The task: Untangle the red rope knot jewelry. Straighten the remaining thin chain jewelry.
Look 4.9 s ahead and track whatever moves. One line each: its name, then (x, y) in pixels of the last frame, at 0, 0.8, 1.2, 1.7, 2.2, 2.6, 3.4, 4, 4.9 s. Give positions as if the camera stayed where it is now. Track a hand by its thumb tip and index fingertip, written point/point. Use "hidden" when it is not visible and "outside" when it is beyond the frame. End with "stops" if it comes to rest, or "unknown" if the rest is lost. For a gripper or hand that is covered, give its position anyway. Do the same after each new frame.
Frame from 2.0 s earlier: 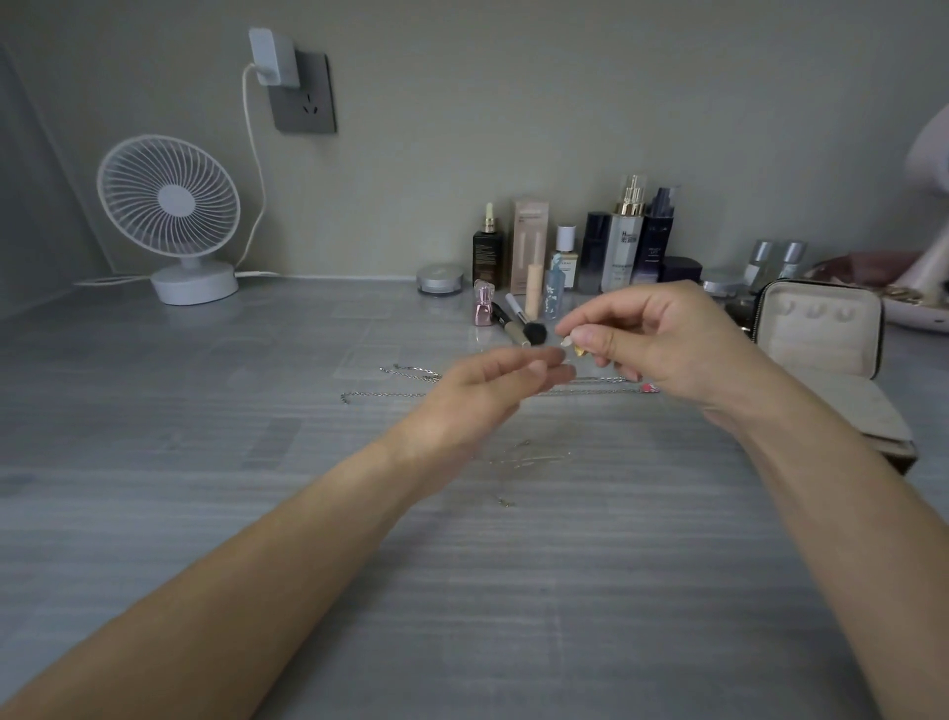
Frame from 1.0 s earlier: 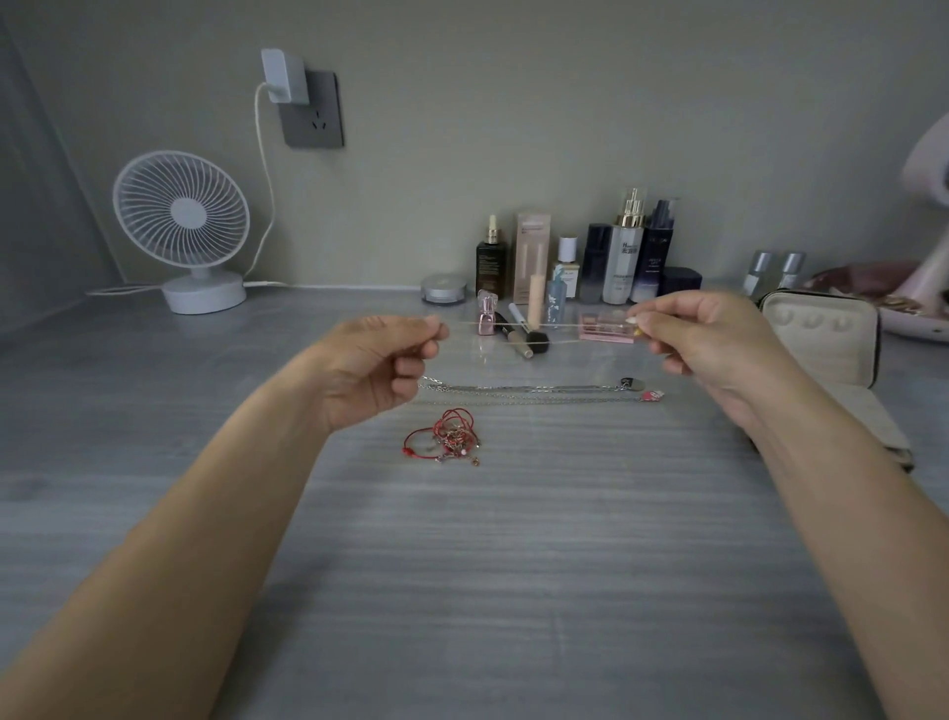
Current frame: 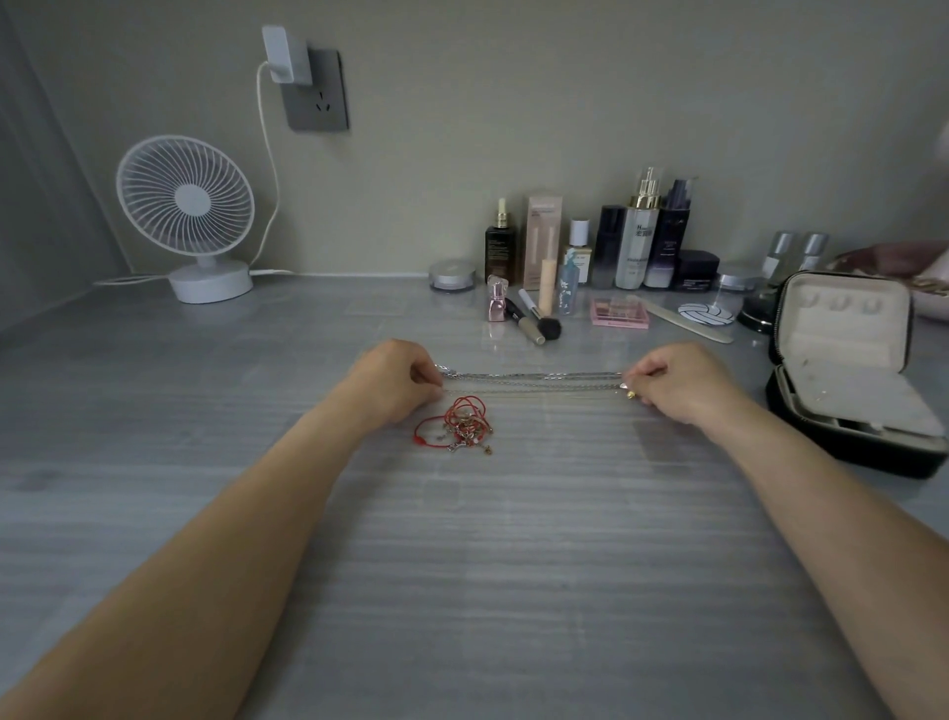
thin gold necklace with yellow pendant: (531, 392) (510, 393) stops
red knotted rope bracelet: (455, 423) (463, 431) (472, 457) (472, 452) (504, 444) (495, 450) (506, 450) (512, 429) (510, 464)
thin silver necklace with silver pendant: (470, 430) (470, 430) (482, 467) (486, 462) (511, 454) (511, 437) (564, 300) (583, 354) (547, 398)
left hand: (436, 390)/(438, 385) (475, 398)/(470, 403) (500, 400)/(492, 415) (506, 413)/(500, 420) (503, 455)/(490, 453) (521, 409)/(509, 416) (506, 301)/(504, 340) (495, 295)/(498, 322) (545, 395)/(549, 402)
right hand: (623, 377)/(620, 382) (516, 412)/(516, 410) (482, 454)/(498, 443) (497, 431)/(498, 432) (524, 393)/(531, 399) (501, 422)/(503, 416) (586, 296)/(592, 309) (590, 347)/(592, 361) (530, 402)/(543, 408)

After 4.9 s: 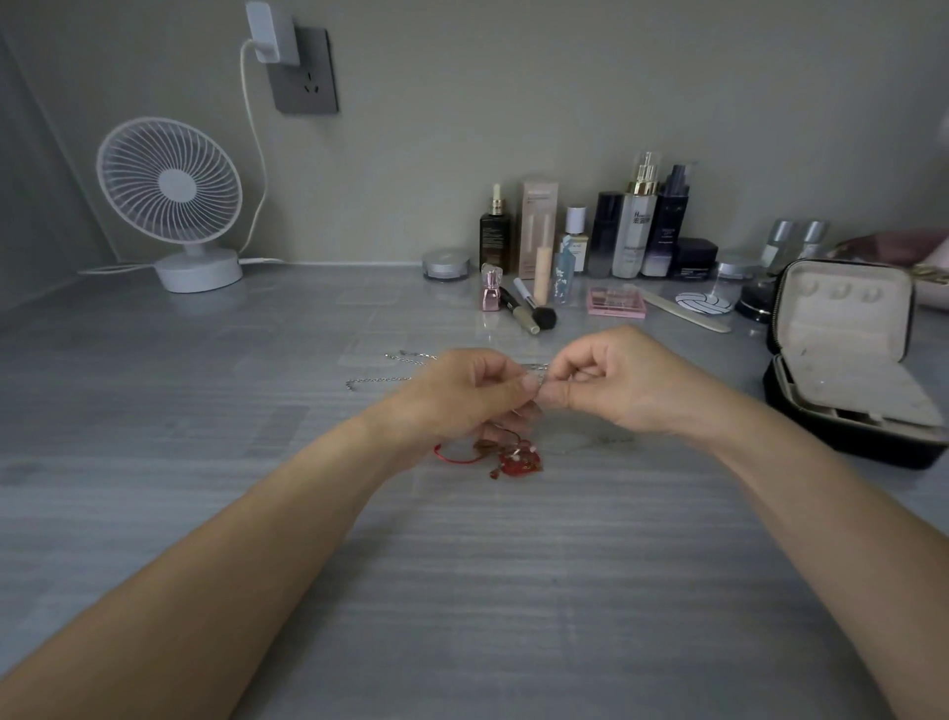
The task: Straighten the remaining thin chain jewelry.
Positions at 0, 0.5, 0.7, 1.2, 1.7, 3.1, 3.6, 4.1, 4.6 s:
red knotted rope bracelet: (501, 456) (496, 444) (498, 438) (496, 432) stops
thin silver necklace with silver pendant: (540, 389) (606, 414) (590, 443) (594, 446) (596, 445) (580, 448) stops
left hand: (538, 386)/(541, 393) (525, 401)/(536, 393) (526, 384)/(536, 390) (509, 358)/(516, 371) (488, 362)/(492, 382) (519, 356)/(522, 368) (536, 385)/(529, 389) (517, 375)/(512, 385) (521, 389)/(521, 383)
right hand: (522, 393)/(535, 399) (569, 373)/(566, 387) (543, 402)/(546, 401) (528, 412)/(538, 420) (564, 370)/(572, 389) (534, 355)/(529, 373) (520, 353)/(520, 362) (525, 357)/(534, 372) (515, 371)/(523, 391)

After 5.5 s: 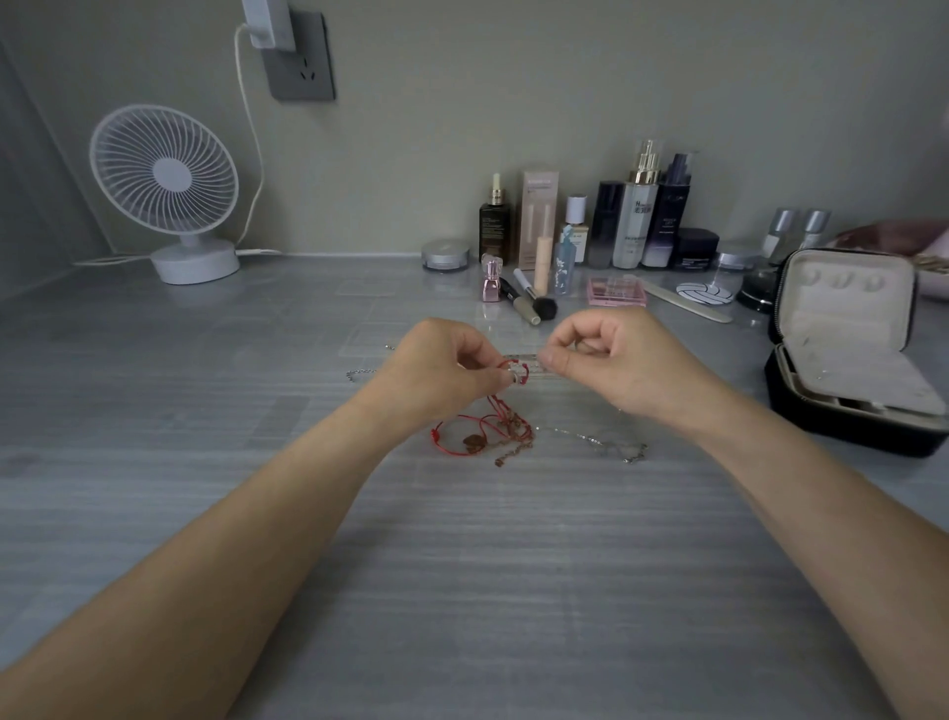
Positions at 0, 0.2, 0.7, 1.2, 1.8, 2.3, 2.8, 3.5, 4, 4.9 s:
red knotted rope bracelet: (494, 420) (493, 425) (469, 435) (481, 442) (480, 413) (492, 427) (489, 412) (475, 389) (476, 396) (473, 373)
thin silver necklace with silver pendant: (581, 436) (582, 437) (599, 463) (586, 475) (600, 449) (600, 452) (604, 449) (603, 443) (602, 436) (578, 485)
thin gold necklace with black pendant: (482, 444) (482, 444) (482, 444) (482, 444) (482, 441) (485, 444) (483, 441) (481, 434) (489, 425) (486, 426)
left hand: (517, 371)/(510, 375) (515, 396)/(503, 401) (435, 408)/(415, 410) (519, 407)/(525, 406) (507, 380)/(518, 376) (526, 396)/(534, 397) (512, 358)/(517, 369) (452, 335)/(466, 351) (470, 342)/(480, 364) (480, 303)/(495, 317)
right hand: (531, 354)/(540, 365) (539, 337)/(546, 349) (538, 436)/(551, 445) (516, 398)/(527, 408) (527, 371)/(531, 373) (533, 365)/(529, 377) (517, 383)/(525, 387) (554, 356)/(557, 362) (578, 357)/(569, 378) (478, 419)/(492, 399)

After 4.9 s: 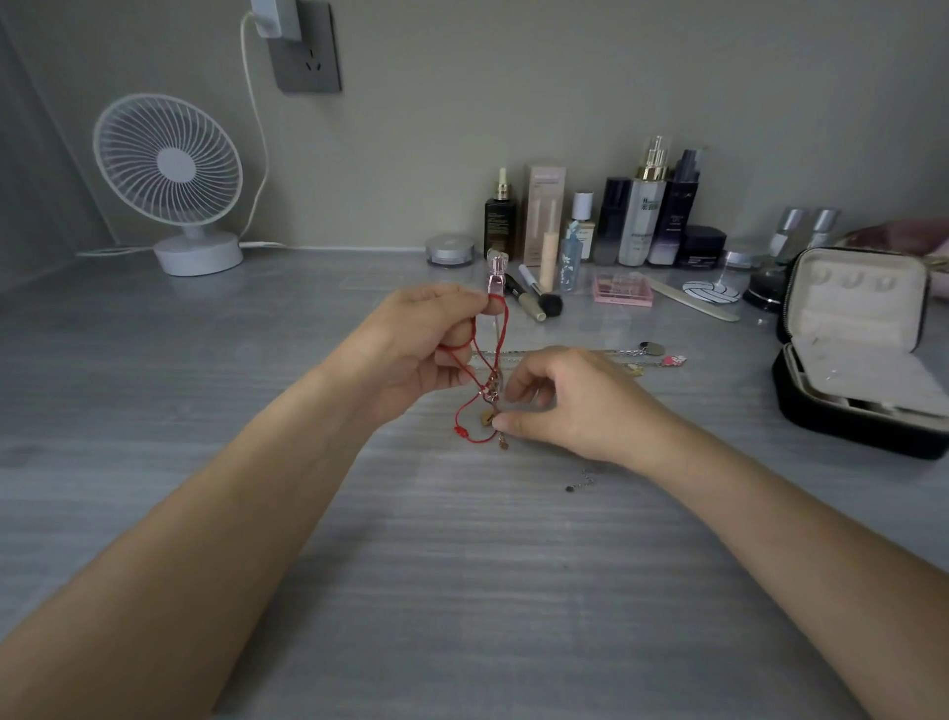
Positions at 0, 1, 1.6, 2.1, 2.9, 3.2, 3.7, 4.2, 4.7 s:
red knotted rope bracelet: (482, 368) (476, 383) (462, 423) (474, 433) stops
thin silver necklace with silver pendant: (584, 482) (607, 442) (602, 438) (589, 435) (587, 371) (577, 364) (530, 397) (551, 412) (547, 422)
thin gold necklace with black pendant: (492, 422) (507, 436) stops
left hand: (487, 298)/(503, 312) (503, 311)/(530, 330) (478, 381)/(459, 422) (513, 346)/(502, 349) (583, 355)/(589, 367) (559, 362)/(569, 362) (551, 338)/(555, 348) (530, 324)/(534, 334) (514, 323)/(518, 332)
right hand: (483, 415)/(498, 394) (544, 308)/(529, 324) (541, 385)/(539, 388) (592, 440)/(602, 442) (579, 345)/(565, 341) (582, 344)/(576, 343) (578, 347)/(569, 342) (542, 411)/(539, 409) (539, 427)/(532, 420)

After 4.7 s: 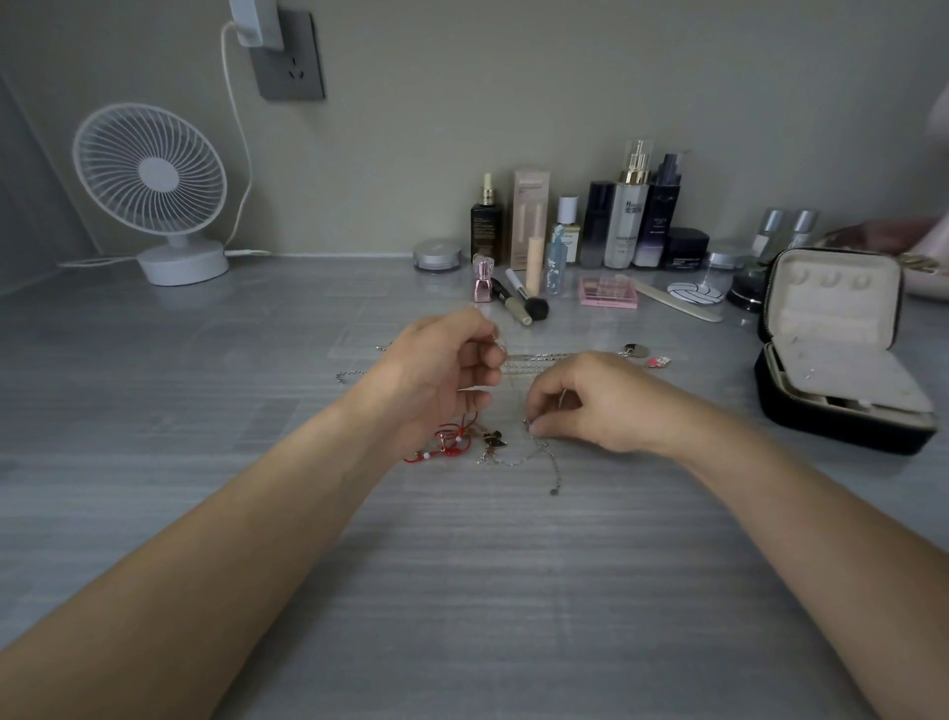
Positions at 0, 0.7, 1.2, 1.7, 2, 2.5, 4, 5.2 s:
thin silver necklace with silver pendant: (531, 426) (529, 360) (535, 346) (522, 347) (536, 343) (531, 357) (533, 302) (510, 385)
left hand: (497, 328)/(500, 337) (526, 333)/(533, 347) (523, 323)/(530, 343) (504, 318)/(515, 341) (537, 344)/(553, 366) (524, 363)/(519, 378) (424, 295)/(431, 315) (412, 376)/(399, 373)
right hand: (524, 431)/(517, 424) (519, 359)/(521, 328) (544, 323)/(530, 332) (525, 334)/(527, 341) (532, 332)/(524, 345) (535, 335)/(529, 338) (632, 289)/(631, 290) (612, 367)/(616, 370)

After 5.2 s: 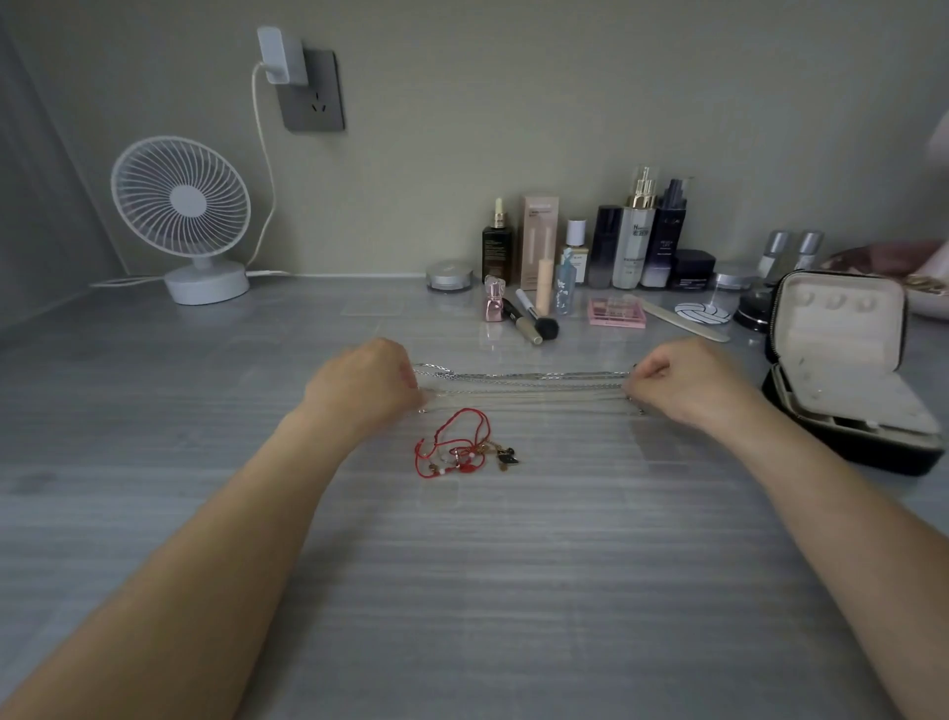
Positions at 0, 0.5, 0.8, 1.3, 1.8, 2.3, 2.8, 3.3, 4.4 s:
red knotted rope bracelet: (454, 444) (454, 444) (454, 444) (454, 444) (454, 444) (454, 444) (454, 444) (454, 444) (476, 416)
thin gold necklace with black pendant: (504, 456) (497, 449) (528, 413) (534, 390) (538, 384) (535, 383) (544, 361) (537, 378) (555, 285)
left hand: (427, 394)/(414, 391) (507, 401)/(507, 407) (515, 381)/(528, 400) (533, 385)/(540, 401) (529, 377)/(539, 391) (528, 376)/(538, 386) (551, 392)/(551, 393) (537, 356)/(540, 381) (478, 290)/(477, 324)
right hand: (621, 387)/(626, 390) (491, 464)/(496, 452) (526, 407)/(520, 404) (532, 381)/(524, 368) (540, 375)/(527, 369) (538, 384)/(525, 367) (549, 356)/(549, 348) (531, 372)/(521, 357) (644, 276)/(660, 278)

